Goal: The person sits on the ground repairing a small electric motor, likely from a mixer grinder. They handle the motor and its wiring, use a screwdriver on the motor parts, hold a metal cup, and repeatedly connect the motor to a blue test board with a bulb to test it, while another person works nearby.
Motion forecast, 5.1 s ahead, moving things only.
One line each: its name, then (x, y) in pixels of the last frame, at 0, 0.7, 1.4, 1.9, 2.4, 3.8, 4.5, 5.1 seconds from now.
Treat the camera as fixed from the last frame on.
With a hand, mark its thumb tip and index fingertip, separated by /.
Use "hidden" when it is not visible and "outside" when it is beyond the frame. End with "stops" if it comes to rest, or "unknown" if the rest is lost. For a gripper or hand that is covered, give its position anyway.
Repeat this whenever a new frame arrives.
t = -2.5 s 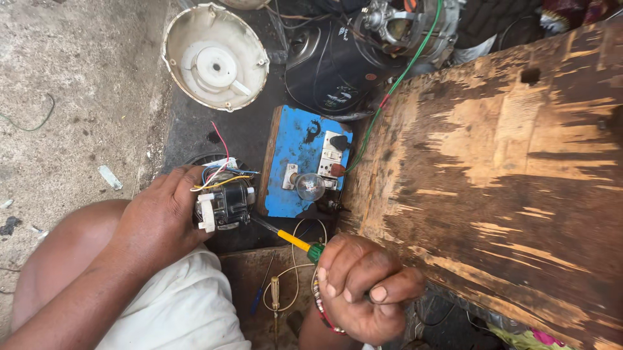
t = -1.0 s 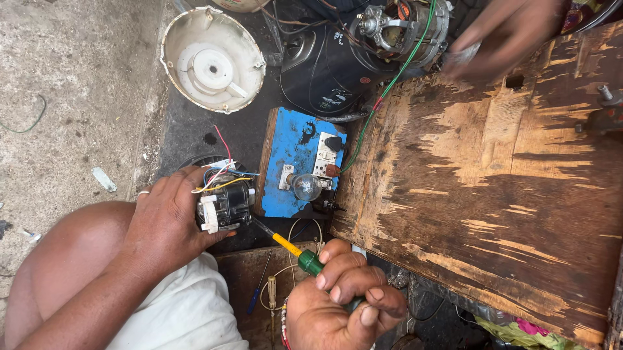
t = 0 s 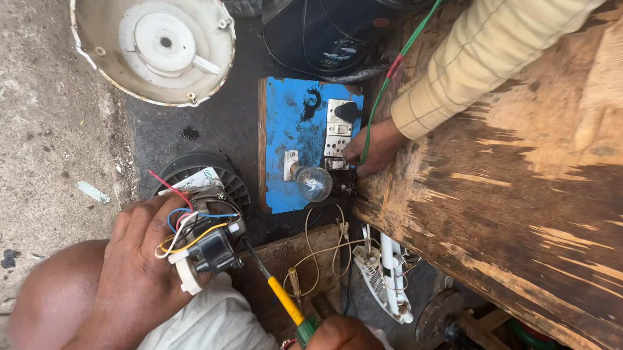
small electric motor with coloured wires: (206, 243) (202, 251) (200, 252) (200, 228) (203, 198) (185, 178) (193, 194) (200, 193)
screwdriver with green handle and yellow sleeve: (292, 309) (292, 289) (282, 309) (304, 288) (343, 322) (367, 312) (330, 289) (310, 285)
left hand: (208, 264)/(187, 198) (198, 270)/(175, 205) (198, 268)/(175, 204) (215, 256)/(180, 186) (213, 235)/(181, 160) (194, 214)/(150, 150) (187, 231)/(180, 160) (192, 230)/(188, 159)
right hand: outside (498, 247)/(471, 239) outside outside outside/(447, 346) (444, 309)/(442, 298) (419, 285)/(412, 267) (401, 275)/(392, 262)

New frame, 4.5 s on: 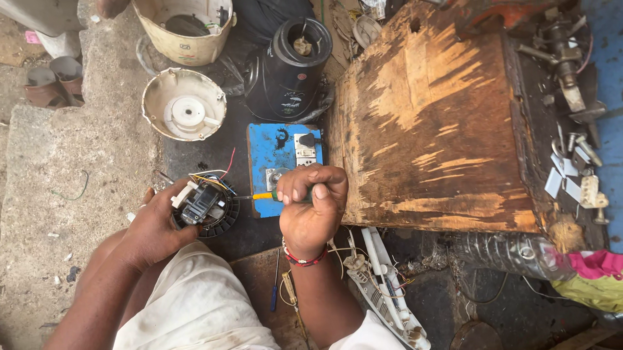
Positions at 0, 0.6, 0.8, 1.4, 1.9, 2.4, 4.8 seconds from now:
small electric motor with coloured wires: (201, 203) (204, 200) (205, 200) (209, 198) (207, 196) (212, 196) (205, 213)
screwdriver with green handle and yellow sleeve: (266, 195) (254, 194) (252, 193) (244, 191) (246, 194) (243, 196) hidden
left hand: (197, 231)/(193, 180) (200, 229)/(198, 177) (201, 227)/(199, 177) (204, 224)/(198, 174) (217, 213)/(184, 159) (227, 214)/(204, 156) (220, 260)/(187, 221)
right hand: (321, 189)/(317, 181) (307, 181)/(301, 176) (301, 180)/(296, 173) (285, 169)/(272, 156) (290, 173)/(277, 163) (285, 180)/(278, 168) unknown

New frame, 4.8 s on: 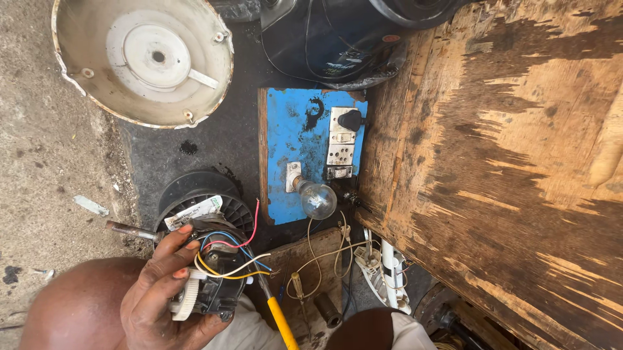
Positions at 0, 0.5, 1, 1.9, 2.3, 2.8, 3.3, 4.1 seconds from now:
small electric motor with coloured wires: (212, 272) (214, 270) (216, 270) (203, 246) stops
screwdriver with green handle and yellow sleeve: hidden hidden (291, 322) (340, 317) (306, 272) (294, 243) (286, 246) (301, 273)
left hand: (232, 311)/(182, 270) (237, 313)/(186, 268) (235, 288)/(191, 252) (148, 294)/(37, 269) (61, 328)/outside (141, 193)/(152, 147) (145, 200)/(149, 191) (196, 225)/(199, 220)

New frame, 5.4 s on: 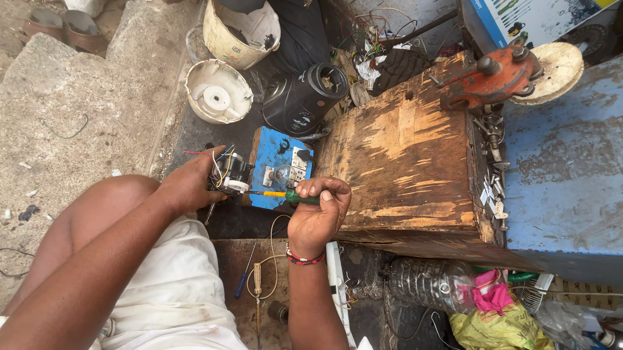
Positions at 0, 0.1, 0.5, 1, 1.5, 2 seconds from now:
screwdriver with green handle and yellow sleeve: (278, 194) (279, 194) (279, 194) (276, 190) (269, 186) (266, 185)
right hand: (324, 196)/(329, 185) (325, 195)/(330, 185) (328, 192)/(332, 183) (324, 182)/(321, 173) (308, 173)/(302, 164) (306, 178)/(298, 170)

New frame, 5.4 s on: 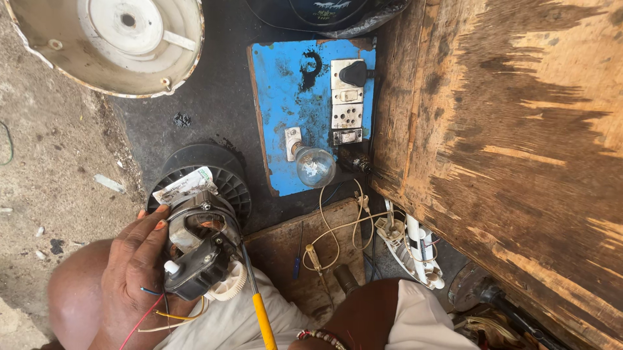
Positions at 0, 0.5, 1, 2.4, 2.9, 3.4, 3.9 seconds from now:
small electric motor with coloured wires: (202, 248) (203, 250) (206, 221) (195, 138) (195, 138) (195, 138) (199, 157)
screwdriver with green handle and yellow sleeve: hidden hidden (261, 307) (285, 232) stops
hollow metal cylinder cup: (346, 279) (346, 279) (346, 279) (346, 279) (345, 264) (354, 254) (304, 204)
left hand: (212, 275)/(163, 223) (204, 269)/(160, 224) (201, 251)/(164, 202) unknown

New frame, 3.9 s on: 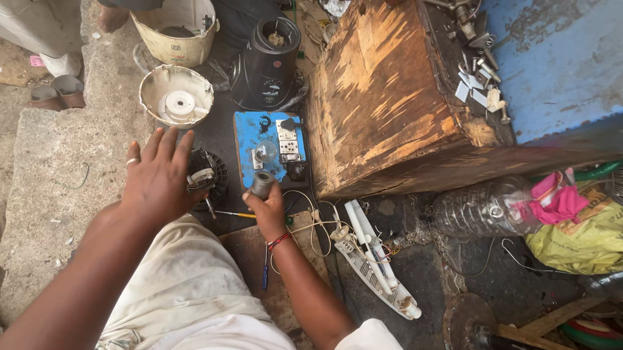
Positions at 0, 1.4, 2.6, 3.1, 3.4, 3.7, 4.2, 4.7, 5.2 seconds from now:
small electric motor with coloured wires: (199, 173) (201, 176) (198, 172) (194, 172) (194, 172) (196, 173) (194, 167) (130, 161) (193, 163)
hollow metal cylinder cup: (261, 186) (224, 190) (258, 192) (278, 205) (284, 203) (283, 202) (286, 201) (254, 179) (245, 180)
left hand: (203, 197)/(186, 130) (199, 195)/(195, 138) (199, 196)/(188, 125) (199, 205)/(150, 148) (192, 214)/(151, 155) (210, 203)/(172, 142) (211, 187)/(183, 152) (157, 173)/(141, 147) (217, 178)/(185, 143)
right hand: (244, 197)/(252, 184) (218, 196)/(232, 185) (244, 200)/(253, 189) (266, 214)/(274, 200) (272, 213)/(280, 200) (271, 212)/(279, 199) (276, 211)/(283, 199) (246, 191)/(252, 174) (236, 186)/(243, 173)

